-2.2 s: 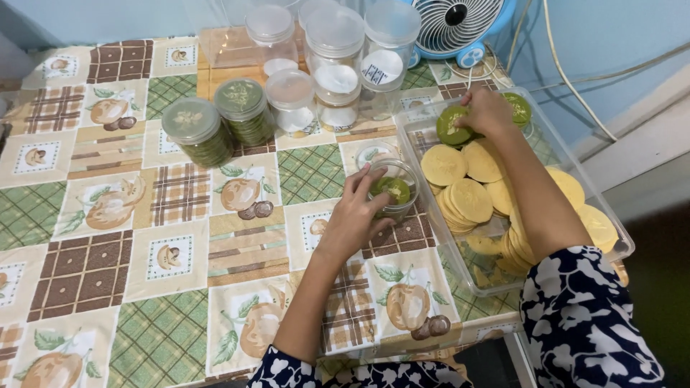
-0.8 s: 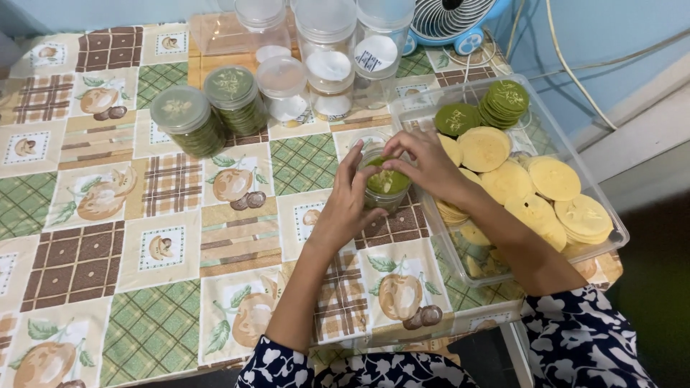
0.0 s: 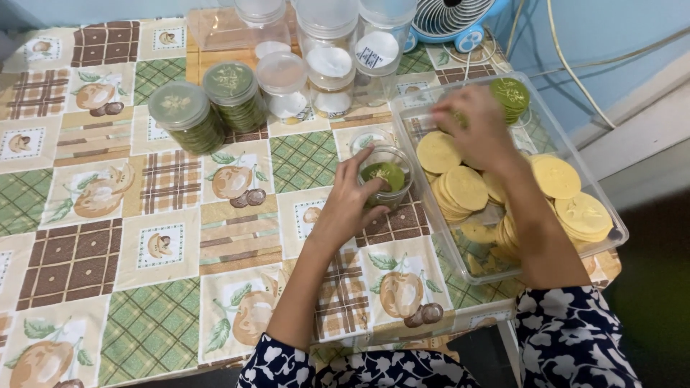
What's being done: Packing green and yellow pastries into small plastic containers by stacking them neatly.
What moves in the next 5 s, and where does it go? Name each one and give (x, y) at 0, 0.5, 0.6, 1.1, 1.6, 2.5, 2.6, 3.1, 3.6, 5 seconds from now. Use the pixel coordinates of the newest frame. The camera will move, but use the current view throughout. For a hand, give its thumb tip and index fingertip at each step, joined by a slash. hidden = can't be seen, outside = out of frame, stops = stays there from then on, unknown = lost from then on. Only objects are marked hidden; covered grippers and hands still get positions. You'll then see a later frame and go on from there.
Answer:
round green pastry: (456, 117) (456, 117) (456, 117) (450, 113) (454, 97) (386, 174) stops
round green pastry: hidden hidden hidden hidden (460, 115) (460, 115) (460, 115) (460, 115) (460, 115) (437, 97)
left hand: (388, 213)/(386, 190) (387, 214)/(387, 193) (387, 214)/(387, 192) (386, 211)/(388, 188) (389, 212)/(388, 173) (390, 213)/(392, 178) (390, 212)/(392, 182) (387, 212)/(387, 190) stops
right hand: (429, 117)/(432, 113) (443, 128)/(469, 118) (447, 129)/(471, 114) (446, 128)/(473, 101) (467, 84)/(469, 80) (388, 162)/(384, 155) (389, 167)/(387, 159) (395, 157)/(390, 150) (448, 114)/(462, 109) (457, 82)/(454, 81)

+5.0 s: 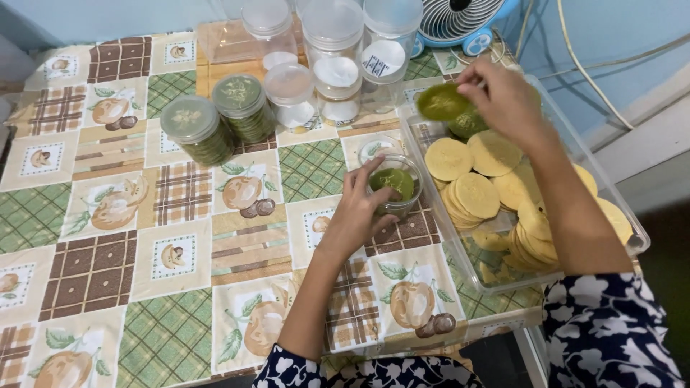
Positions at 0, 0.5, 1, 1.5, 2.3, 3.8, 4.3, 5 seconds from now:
round green pastry: (443, 102) (395, 178) (393, 186) stops
round green pastry: (468, 122) (468, 122) (468, 122) (468, 122) (468, 122) (446, 130) (459, 123) (396, 162)
left hand: (398, 219)/(395, 200) (398, 219)/(388, 171) (396, 219)/(397, 197) (396, 218)/(396, 200) (396, 222)/(398, 199) (396, 222)/(400, 200) (397, 222)/(399, 198) (396, 221)/(381, 184)
right hand: (464, 87)/(461, 85) (403, 160)/(399, 148) (401, 169)/(398, 164) (463, 110)/(468, 101) (454, 130)/(477, 99) (448, 141)/(444, 122) (458, 117)/(460, 109) (404, 148)/(402, 140)

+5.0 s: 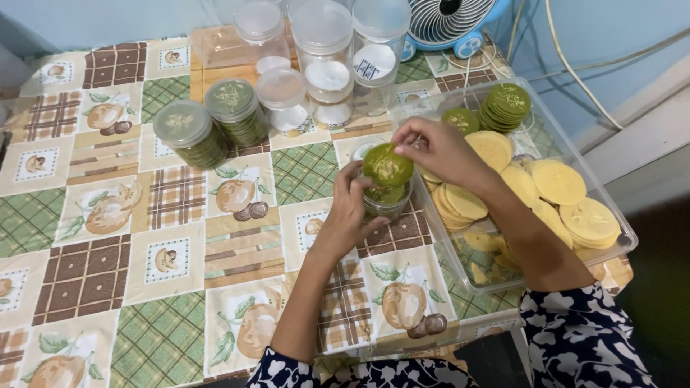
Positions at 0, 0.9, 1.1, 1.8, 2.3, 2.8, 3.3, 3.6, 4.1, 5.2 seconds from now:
round green pastry: (387, 165) (381, 183) (384, 185) (384, 185) (384, 185) (384, 185) (384, 185) (384, 185) (384, 185) hidden
round green pastry: (460, 121) (460, 121) (460, 121) (460, 121) (457, 118) (463, 122) (446, 126) (447, 128) (412, 119) (380, 183)
left hand: (390, 223)/(374, 187) (389, 223)/(386, 186) (388, 225)/(387, 197) stops
right hand: (396, 150)/(395, 143) (386, 178)/(379, 170) (390, 160)/(388, 152) (445, 137)/(465, 116) (451, 125)/(467, 108) (468, 104)/(464, 100) (445, 134)/(448, 116) (445, 120)/(445, 114) (430, 108)/(433, 100) (393, 175)/(385, 168)

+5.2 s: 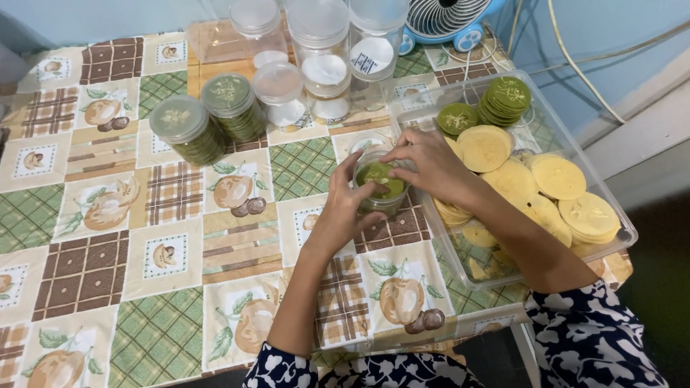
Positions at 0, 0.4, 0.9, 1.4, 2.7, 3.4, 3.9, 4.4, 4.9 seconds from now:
round green pastry: (457, 117) (457, 117) (457, 117) (454, 115) (380, 177) stops
round green pastry: hidden hidden hidden hidden (454, 118) (454, 118) (454, 118) (456, 117) (418, 103)
right hand: (392, 172)/(385, 164) (446, 114)/(457, 104) (448, 131)/(469, 109) (462, 106)/(459, 99) (384, 166)/(383, 158) (451, 98)/(453, 91) (447, 133)/(466, 112) (459, 119)/(464, 105) (434, 101)/(436, 91)

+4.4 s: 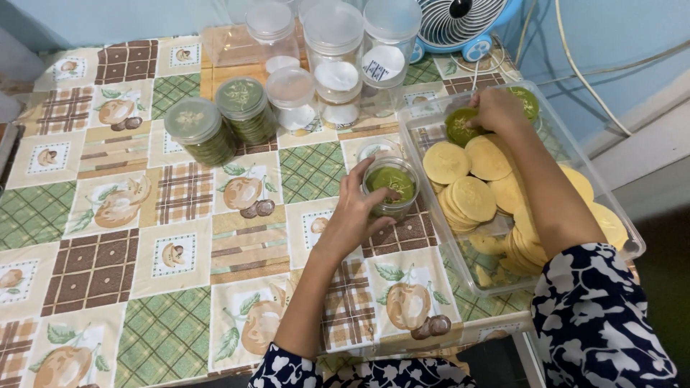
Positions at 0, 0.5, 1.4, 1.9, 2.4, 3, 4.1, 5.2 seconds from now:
round green pastry: (465, 125) (431, 110) (390, 185) (390, 185) (390, 185) (390, 185) hidden hidden
round green pastry: hidden (461, 129) (461, 129) (461, 129) (461, 129) (464, 129) (391, 180) (389, 187)
left hand: (393, 223)/(397, 199) (394, 220)/(397, 199) (393, 224)/(396, 193) (392, 223)/(396, 196) (392, 225)/(397, 197) (394, 224)/(397, 197) (395, 221)/(387, 180) (391, 225)/(396, 197)
right hand: (467, 127)/(472, 113) (446, 108)/(448, 99) (397, 176)/(394, 165) (453, 132)/(463, 120) (458, 137)/(474, 120) (463, 122)/(464, 114) (398, 167)/(396, 158) (449, 142)/(467, 123)

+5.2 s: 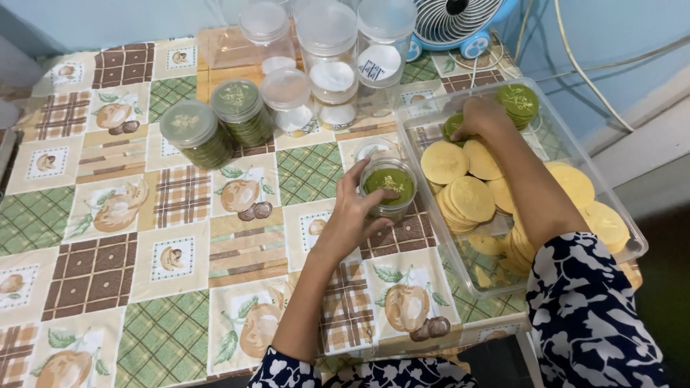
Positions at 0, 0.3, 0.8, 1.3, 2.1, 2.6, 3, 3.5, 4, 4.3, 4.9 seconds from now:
round green pastry: (455, 127) (458, 125) (460, 95) (398, 158) (387, 182) (387, 185) (387, 185) (387, 185) (387, 185) (387, 185) hidden
round green pastry: hidden hidden (456, 130) (456, 130) (456, 130) (456, 130) (456, 130) (454, 131) (456, 99) (409, 147) (387, 183)
left hand: (391, 225)/(396, 197) (391, 224)/(396, 198) (392, 222)/(395, 200) (396, 222)/(377, 182) (392, 224)/(394, 194) (392, 225)/(395, 196) (392, 226)/(395, 198) (390, 226)/(395, 198) (391, 224)/(395, 200) (391, 225)/(393, 195) (393, 224)/(387, 188)
right hand: (449, 139)/(468, 120) (458, 137)/(467, 122) (474, 84)/(474, 81) (412, 147)/(412, 130) (404, 163)/(401, 158) (444, 140)/(456, 124) (442, 144)/(460, 121) (449, 141)/(456, 121) (461, 88)/(464, 80) (421, 137)/(424, 119) (393, 173)/(394, 158)

